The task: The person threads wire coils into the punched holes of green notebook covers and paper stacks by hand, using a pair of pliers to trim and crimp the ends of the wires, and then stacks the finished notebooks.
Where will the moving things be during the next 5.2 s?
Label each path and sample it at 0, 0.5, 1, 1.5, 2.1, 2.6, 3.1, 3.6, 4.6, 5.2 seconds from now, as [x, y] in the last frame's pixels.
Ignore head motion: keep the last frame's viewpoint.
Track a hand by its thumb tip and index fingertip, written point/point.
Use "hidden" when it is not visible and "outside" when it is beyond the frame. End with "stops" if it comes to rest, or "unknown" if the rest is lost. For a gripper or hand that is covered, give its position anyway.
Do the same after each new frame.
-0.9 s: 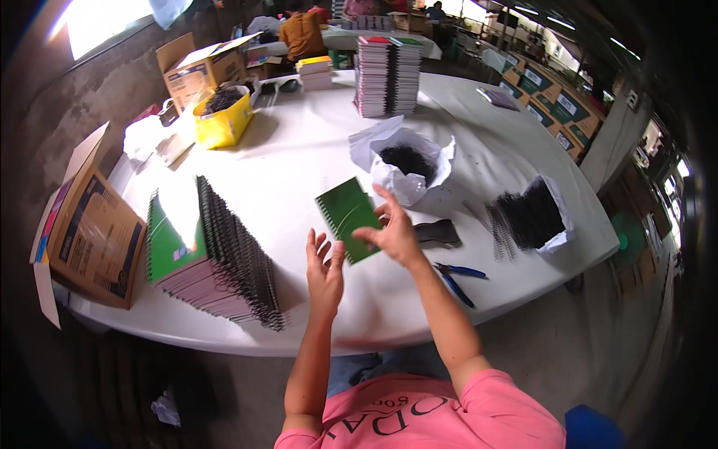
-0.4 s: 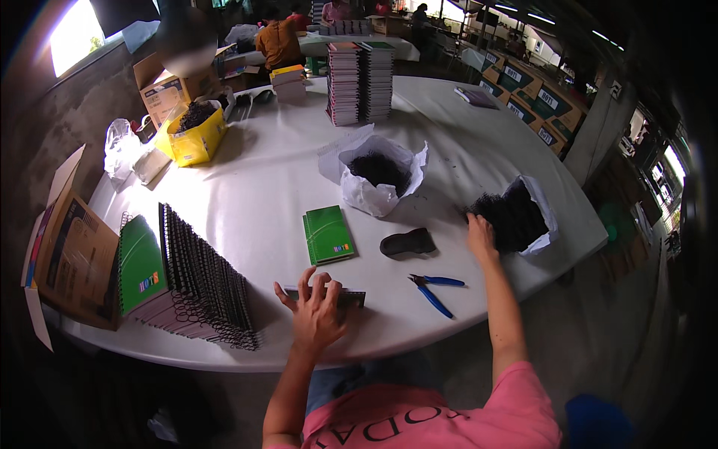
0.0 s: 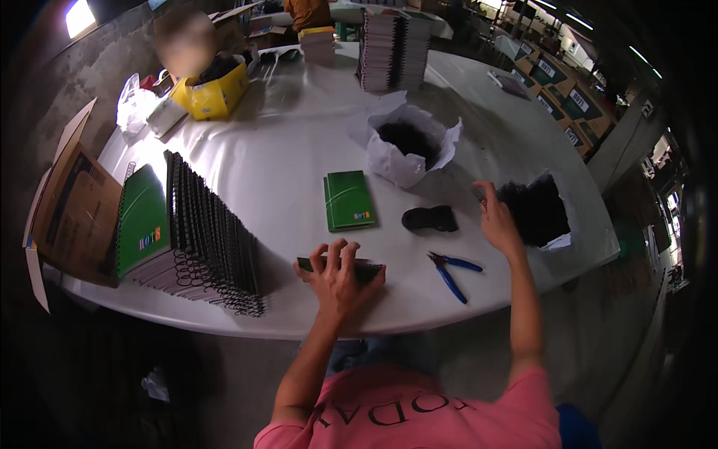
small green notebook: [340, 268] [342, 273] [342, 271] [345, 273] [344, 274] [332, 276] [347, 278] [346, 278] [363, 251] [349, 259]
black wire coil: hidden [403, 260] [404, 270] [405, 272] [408, 280] [388, 276] [369, 276] [357, 276] [374, 240] [365, 233]
black rubber pad: [430, 219] [430, 219] [430, 219] [430, 219] [389, 258] [381, 269] [352, 260] [336, 246] [435, 216] [435, 216]
blue-handled pliers: [451, 271] [451, 271] [451, 271] [451, 271] [451, 271] [451, 271] [451, 271] [451, 271] [413, 288] [372, 300]
left hand: [378, 270]/[354, 254] [384, 274]/[353, 265] [381, 278]/[355, 264] [377, 278]/[359, 262] [377, 283]/[352, 270] [364, 283]/[331, 269] [359, 282]/[315, 254] [351, 287]/[315, 244] [358, 253]/[298, 226] [347, 257]/[292, 235]
right hand: [479, 212]/[472, 187] [393, 263]/[384, 250] [391, 278]/[380, 266] [396, 276]/[382, 263] [404, 267]/[385, 261] [384, 270]/[368, 261] [370, 260]/[353, 251] [344, 253]/[331, 246] [411, 295]/[412, 264] [382, 294]/[361, 277]

